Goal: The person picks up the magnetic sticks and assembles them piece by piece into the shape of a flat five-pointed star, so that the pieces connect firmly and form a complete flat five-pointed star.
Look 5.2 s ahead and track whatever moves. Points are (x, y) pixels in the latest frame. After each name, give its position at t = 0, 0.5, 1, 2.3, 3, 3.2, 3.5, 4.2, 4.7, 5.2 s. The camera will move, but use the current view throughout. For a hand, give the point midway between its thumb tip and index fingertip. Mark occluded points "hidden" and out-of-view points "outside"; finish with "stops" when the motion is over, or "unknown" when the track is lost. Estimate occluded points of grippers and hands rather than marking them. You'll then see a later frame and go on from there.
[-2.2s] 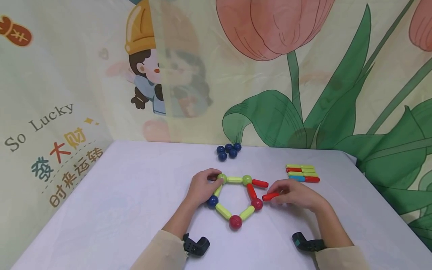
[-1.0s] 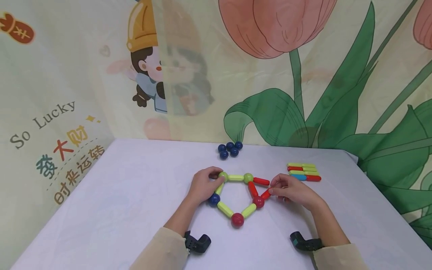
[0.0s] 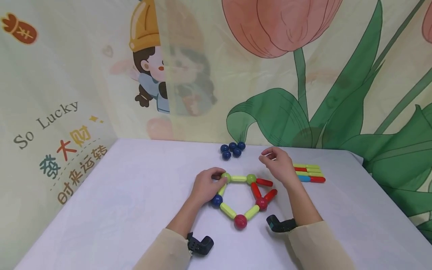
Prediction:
dark blue magnetic ball: (237, 152) (237, 152) (238, 152) (247, 147) (261, 159) (266, 165) (274, 170) (281, 183) (278, 186) (277, 186)
right hand: (261, 157) (245, 148) (238, 151) (246, 143) (260, 157) (265, 162) (273, 167) (278, 181) stops

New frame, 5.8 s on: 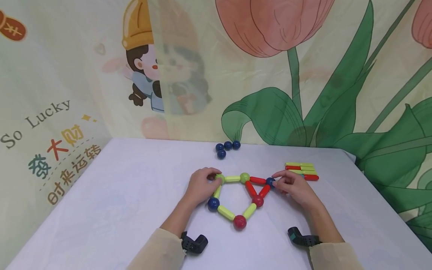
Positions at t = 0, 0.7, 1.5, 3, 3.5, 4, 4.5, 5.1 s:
magnetic stick and ball pentagon frame: (236, 197) (243, 203) stops
red magnetic stick: (265, 191) (256, 180) (247, 176) stops
dark blue magnetic ball: (271, 181) (253, 169) (240, 167) stops
light blue magnetic stick: (298, 177) (298, 177) (298, 177) (292, 177) (294, 179) (288, 176) (272, 188) (269, 189)
right hand: (272, 180) (258, 185) (258, 185) (293, 172) (293, 181) (285, 179) (269, 191) (266, 193)

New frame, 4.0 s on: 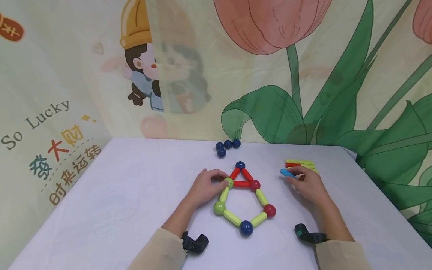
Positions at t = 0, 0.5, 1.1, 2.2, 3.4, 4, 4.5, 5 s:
light blue magnetic stick: (288, 174) (272, 187) (269, 187) stops
red magnetic stick: (309, 176) (309, 176) (309, 176) (306, 177) (291, 180) (282, 196) (278, 202) (278, 201)
right hand: (286, 177) (269, 190) (267, 192) (306, 177) (291, 178) (280, 196) (277, 199) (277, 195)

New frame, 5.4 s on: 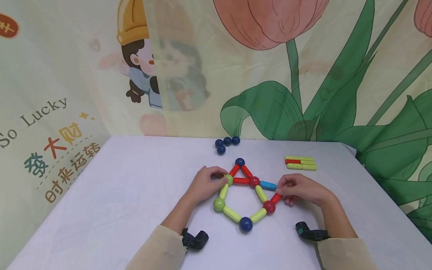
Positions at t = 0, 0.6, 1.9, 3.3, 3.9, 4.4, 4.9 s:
dark blue magnetic ball: (221, 149) (221, 149) (221, 149) (227, 149) (232, 146) (242, 146) (256, 153)
right hand: (276, 192) (276, 189) (230, 148) (225, 147) (231, 143) (241, 144) (255, 151)

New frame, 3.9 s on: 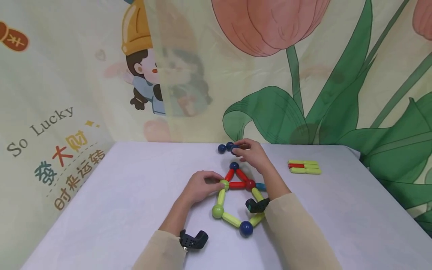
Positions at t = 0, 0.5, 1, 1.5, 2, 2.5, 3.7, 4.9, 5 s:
dark blue magnetic ball: (235, 150) (244, 150) (259, 158) (269, 167) (278, 175) (282, 183) (278, 188) stops
right hand: (233, 147) (243, 148) (257, 155) (268, 164) (275, 172) (278, 181) (273, 187) (274, 184) (275, 184)

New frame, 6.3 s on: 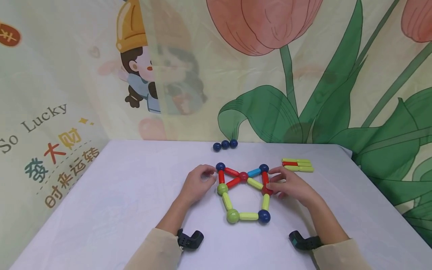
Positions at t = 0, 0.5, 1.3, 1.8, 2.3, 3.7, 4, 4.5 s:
magnetic stick and ball pentagon frame: (246, 198) (244, 197) (239, 195) (236, 195) stops
red magnetic stick: (232, 172) (229, 172) (217, 176) (215, 177) stops
dark blue magnetic ball: (220, 167) (216, 167) (207, 178) hidden hidden hidden hidden hidden
light blue magnetic stick: (254, 173) (251, 170) (235, 168) (230, 168) stops
red magnetic stick: (265, 178) (262, 176) (247, 170) (242, 169) stops
dark blue magnetic ball: (264, 169) (260, 165) (241, 161) (236, 160) stops
lime green magnetic stick: (292, 168) (292, 168) (292, 168) (292, 168) (291, 168) (271, 174) (263, 179) (261, 181)
right hand: (267, 181) (264, 183) (252, 178) (250, 176) (287, 165) (266, 176) (258, 181) (257, 183)

